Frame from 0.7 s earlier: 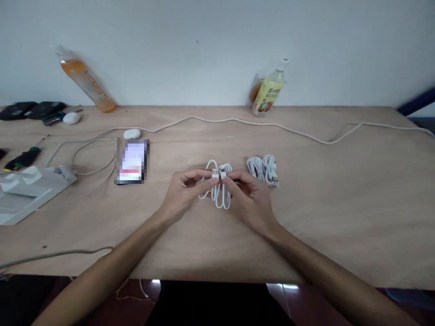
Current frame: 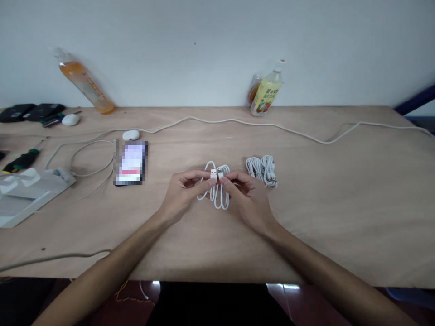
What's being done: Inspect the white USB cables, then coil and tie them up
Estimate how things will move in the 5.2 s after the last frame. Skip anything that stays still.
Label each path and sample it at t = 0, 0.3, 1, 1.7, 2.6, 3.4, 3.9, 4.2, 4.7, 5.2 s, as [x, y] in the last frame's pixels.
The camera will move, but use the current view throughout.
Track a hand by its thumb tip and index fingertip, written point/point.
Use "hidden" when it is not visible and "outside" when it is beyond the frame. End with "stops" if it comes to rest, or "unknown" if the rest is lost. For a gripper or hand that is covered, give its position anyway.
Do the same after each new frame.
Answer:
white USB cable: [215, 186] [216, 186] [215, 186] [215, 185] [219, 185] [224, 184] [225, 187] stops
left hand: [223, 182]/[217, 180] [222, 183]/[218, 180] [223, 182]/[219, 180] [222, 183]/[217, 180] [216, 175]/[224, 173] [219, 178]/[227, 181] stops
right hand: [217, 180]/[215, 185] [218, 179]/[214, 184] [218, 180]/[214, 185] [217, 180]/[215, 182] [220, 174]/[219, 179] [219, 177]/[224, 182] [219, 177]/[225, 184] stops

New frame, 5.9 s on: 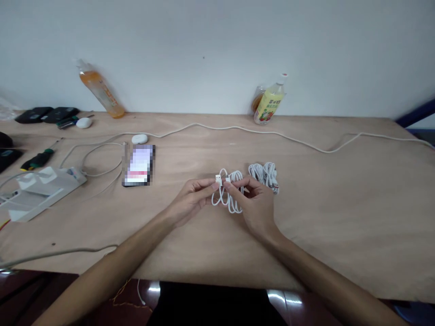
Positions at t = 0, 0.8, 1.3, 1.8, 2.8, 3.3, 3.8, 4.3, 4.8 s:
white USB cable: [228, 191] [224, 186] [220, 185] [222, 188] [223, 187] [225, 189] [224, 192] [223, 194] [224, 185]
left hand: [223, 184]/[230, 188] [209, 169]/[207, 181] [219, 181]/[220, 172] [215, 179]/[225, 188] [212, 191]/[222, 190] [214, 174]/[223, 183] [217, 179]/[224, 184] [218, 180]/[242, 184] [215, 178]/[227, 176]
right hand: [223, 183]/[228, 190] [239, 171]/[238, 181] [221, 184]/[221, 172] [226, 181]/[220, 181] [228, 172]/[219, 182] [223, 180]/[219, 182] [227, 178]/[219, 183] [224, 181]/[215, 188] [232, 170]/[219, 178]

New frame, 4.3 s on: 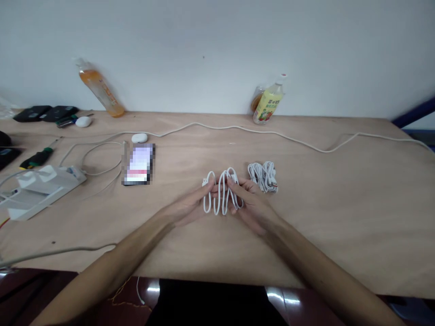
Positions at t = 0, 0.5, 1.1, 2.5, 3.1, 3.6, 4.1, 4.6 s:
white USB cable: [223, 191] [224, 182] [220, 181] [210, 177] [214, 177] [216, 179] stops
left hand: [219, 177]/[242, 181] [215, 175]/[227, 174] [211, 172]/[224, 162] [201, 164]/[218, 157] [205, 165]/[216, 153] [215, 176]/[225, 173] [210, 173]/[221, 159] [216, 177]/[222, 161]
right hand: [225, 178]/[215, 185] [233, 167]/[219, 175] [234, 166]/[228, 182] [222, 178]/[224, 181] [234, 170]/[237, 177] [229, 173]/[229, 173] [232, 172]/[229, 173] [234, 166]/[228, 172]

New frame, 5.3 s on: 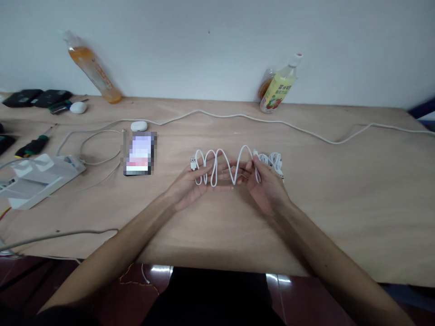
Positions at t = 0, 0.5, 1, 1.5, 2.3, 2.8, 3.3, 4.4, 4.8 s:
white USB cable: [223, 168] [223, 167] [224, 169] [223, 167] [221, 171] [218, 169] [217, 169] [224, 178] [223, 177]
left hand: [214, 165]/[222, 147] [218, 166]/[221, 147] [220, 169]/[222, 148] [216, 165]/[223, 146] [211, 164]/[224, 152] [210, 162]/[222, 151] [210, 162]/[225, 152] [219, 172]/[231, 158] [216, 168]/[231, 156]
right hand: [249, 153]/[247, 171] [246, 155]/[237, 161] [241, 159]/[234, 161] [244, 157]/[234, 158] [236, 159]/[238, 164] [236, 160]/[227, 162] [231, 163]/[229, 171] [227, 171]/[216, 165] [231, 165]/[217, 170]

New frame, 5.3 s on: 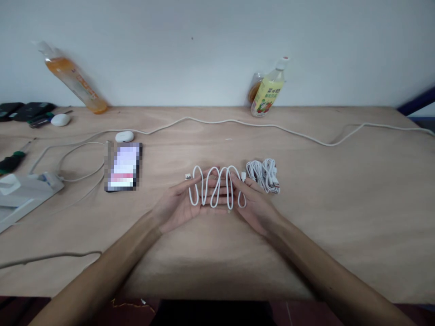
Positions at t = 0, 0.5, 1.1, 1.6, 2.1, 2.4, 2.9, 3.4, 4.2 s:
left hand: [205, 176]/[224, 167] [203, 176]/[220, 165] [200, 174]/[219, 165] [191, 165]/[217, 168] [192, 166]/[217, 165] [192, 166]/[219, 167] [192, 167]/[219, 167] [196, 169]/[219, 166] [191, 165]/[219, 167]
right hand: [226, 173]/[217, 178] [229, 169]/[219, 174] [238, 163]/[216, 163] [242, 161]/[215, 160] [241, 164]/[214, 161] [240, 160]/[215, 163] stops

